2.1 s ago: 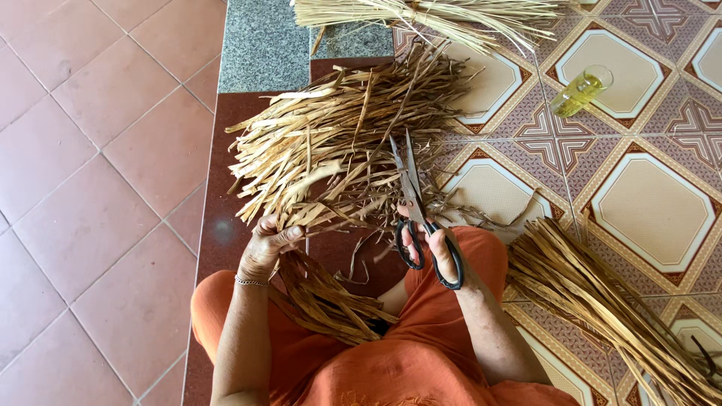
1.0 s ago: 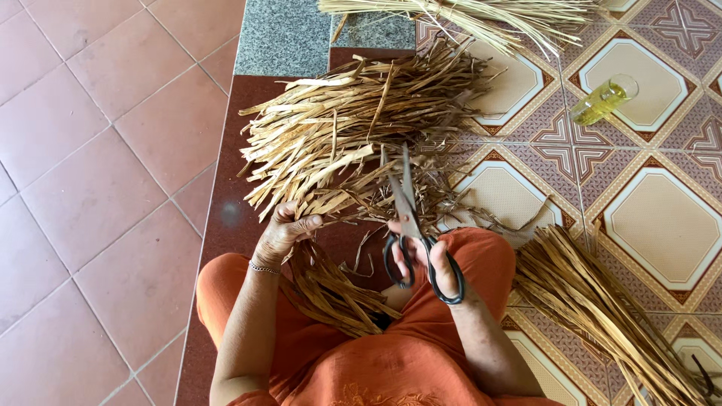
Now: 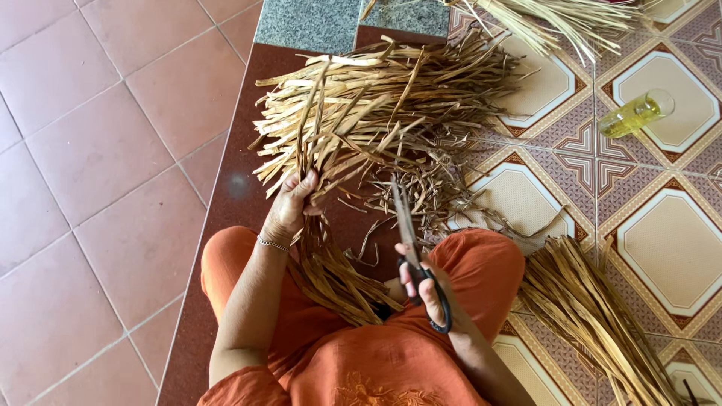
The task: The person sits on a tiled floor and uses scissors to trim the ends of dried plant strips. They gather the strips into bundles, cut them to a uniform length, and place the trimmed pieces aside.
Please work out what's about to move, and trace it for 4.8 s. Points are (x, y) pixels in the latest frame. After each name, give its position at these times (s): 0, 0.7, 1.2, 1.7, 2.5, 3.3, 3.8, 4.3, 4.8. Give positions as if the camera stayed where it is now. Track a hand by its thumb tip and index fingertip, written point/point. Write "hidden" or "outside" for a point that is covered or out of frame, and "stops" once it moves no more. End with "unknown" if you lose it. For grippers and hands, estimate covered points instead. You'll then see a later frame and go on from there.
black-handled scissors: (413, 257) (426, 235) (414, 230) (420, 220) (420, 209) (395, 237) (408, 223) (405, 213) (405, 213)
bundle of dried plant strips: (305, 203) (305, 202) (309, 203) (304, 200) (294, 197) (295, 199) (304, 198) (341, 180) (557, 229)
left hand: (313, 173)/(312, 188) (308, 171)/(316, 183) (316, 177)/(316, 192) (308, 171)/(315, 184) (285, 167)/(303, 174) (283, 168)/(302, 172) (324, 184)/(315, 166) (366, 167)/(363, 158) (432, 192)/(421, 139)
right hand: (428, 287)/(403, 248) (432, 252)/(407, 238) (424, 244)/(402, 217) (426, 232)/(404, 221) (432, 209)/(399, 212) (410, 237)/(377, 244) (394, 221)/(412, 219) (367, 254)/(371, 206) (534, 226)/(522, 219)

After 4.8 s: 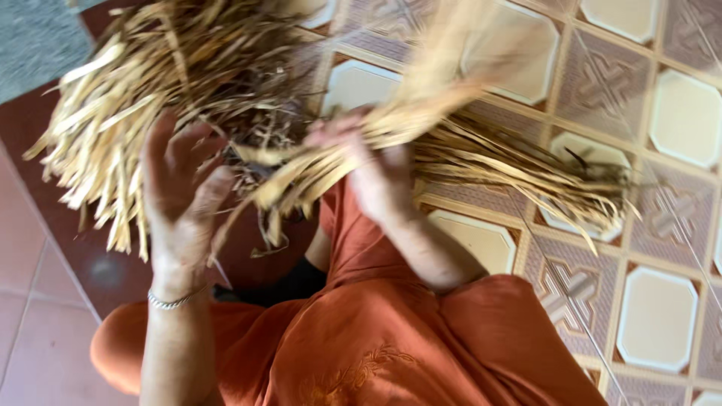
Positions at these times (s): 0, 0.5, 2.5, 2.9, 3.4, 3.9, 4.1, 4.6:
bundle of dried plant strips: (378, 130) (510, 156) hidden hidden hidden hidden hidden hidden
bundle of dried plant strips: hidden hidden (215, 152) (205, 156) (142, 146) (181, 177) (235, 192) (109, 208)
left hand: (228, 175)/(165, 121) (208, 188)/(191, 164) (202, 177)/(189, 159) (206, 182)/(193, 178) (157, 137)/(144, 145) (186, 168)/(165, 157) (236, 199)/(226, 196) (38, 273)/(17, 266)
right hand: (354, 141)/(340, 140) (550, 154)/(542, 148) unknown

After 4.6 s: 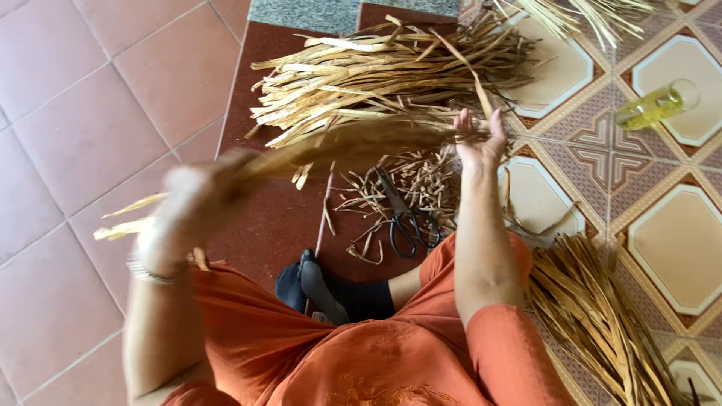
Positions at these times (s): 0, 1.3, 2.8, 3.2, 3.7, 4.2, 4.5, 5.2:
black-handled scissors: (402, 212) (402, 212) (402, 212) (387, 201) (394, 201) (382, 222) (383, 217) (377, 208)
bundle of dried plant strips: (299, 155) (345, 159) (315, 187) (285, 169) (285, 170) (293, 185) (306, 181) (320, 188)
left hand: (258, 176)/(252, 162) (358, 197)/(345, 169) (331, 198)/(327, 174) (295, 163)/(299, 162) (300, 173)/(303, 168) (312, 187)/(311, 164) (326, 182)/(328, 166) (344, 200)/(323, 159)
right hand: (501, 110)/(489, 111) (334, 223)/(335, 188) (351, 190)/(351, 173) (394, 229)/(399, 210) (386, 210)/(390, 212) (391, 210)/(369, 220) (382, 243)/(372, 208) (373, 227)/(367, 199)

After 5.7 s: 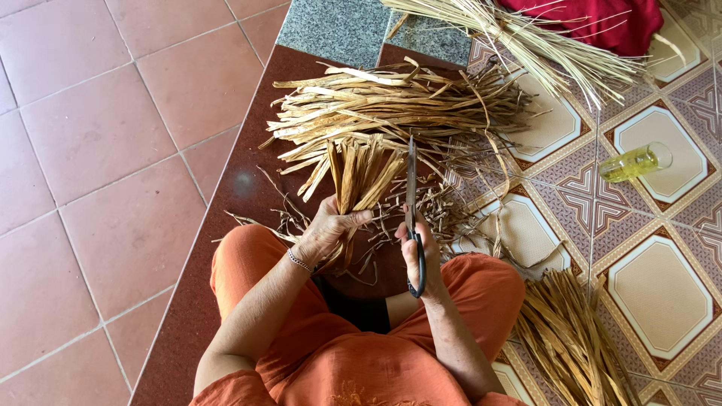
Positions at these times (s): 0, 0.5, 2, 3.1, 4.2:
bundle of dried plant strips: (350, 205) (346, 203) (361, 206) (362, 207) (368, 210)

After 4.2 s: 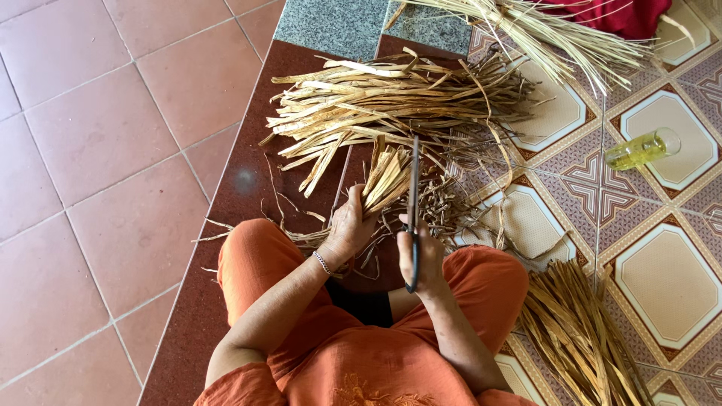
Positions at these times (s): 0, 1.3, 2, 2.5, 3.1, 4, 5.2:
black-handled scissors: (413, 220) (409, 231) (412, 227) (414, 222) (433, 214) (406, 210) (407, 217)
bundle of dried plant strips: (368, 203) (357, 196) (358, 203) (359, 207) (342, 192) (327, 181) (391, 180)
left hand: (378, 209)/(364, 186) (362, 187)/(369, 190) (370, 198)/(373, 190) (376, 206)/(376, 193) (368, 203)/(356, 169) (340, 175)/(345, 186) (416, 257)/(417, 223)
right hand: (406, 232)/(405, 214) (407, 250)/(398, 226) (407, 242)/(401, 217) (407, 237)/(404, 215) (422, 220)/(423, 211) (404, 235)/(421, 210) (463, 138)/(452, 145)

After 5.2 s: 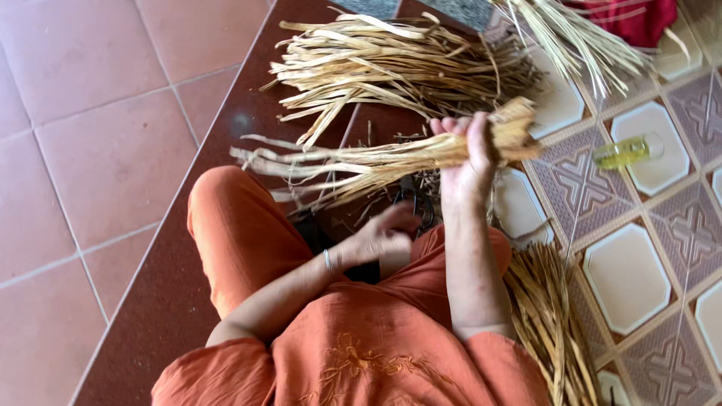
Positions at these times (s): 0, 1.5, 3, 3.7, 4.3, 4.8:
black-handled scissors: (411, 197) (411, 197) (412, 188) (438, 189) (456, 203) (448, 201)
bundle of dried plant strips: (400, 156) (287, 54) (321, 115) (350, 135) (355, 146) (365, 153)
left hand: (412, 236)/(415, 205) (307, 41)/(314, 52) (345, 133)/(343, 138) (361, 157)/(363, 151) (361, 163)/(355, 146) (350, 167)/(359, 148)
right hand: (481, 123)/(468, 128) (431, 209)/(409, 209) (407, 208)/(405, 180) (421, 205)/(437, 173) (446, 219)/(445, 189) (449, 215)/(438, 193)

